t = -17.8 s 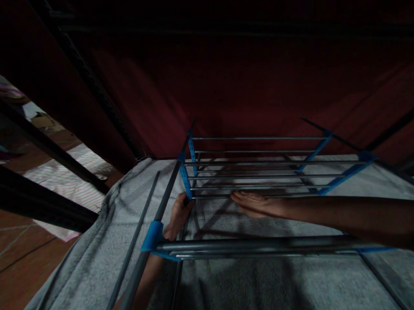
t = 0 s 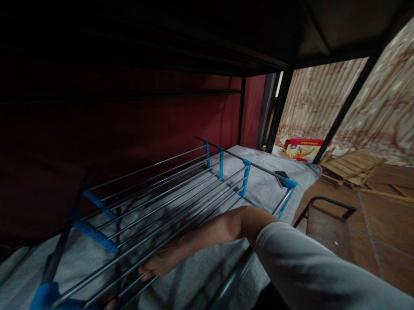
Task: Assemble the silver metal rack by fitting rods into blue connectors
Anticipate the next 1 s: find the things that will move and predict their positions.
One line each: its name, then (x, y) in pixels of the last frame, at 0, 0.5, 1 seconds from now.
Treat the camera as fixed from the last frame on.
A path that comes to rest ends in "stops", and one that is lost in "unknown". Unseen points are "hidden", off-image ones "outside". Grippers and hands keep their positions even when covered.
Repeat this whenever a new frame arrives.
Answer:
silver metal rack with blue connectors: (184, 220) (190, 219) (195, 219)

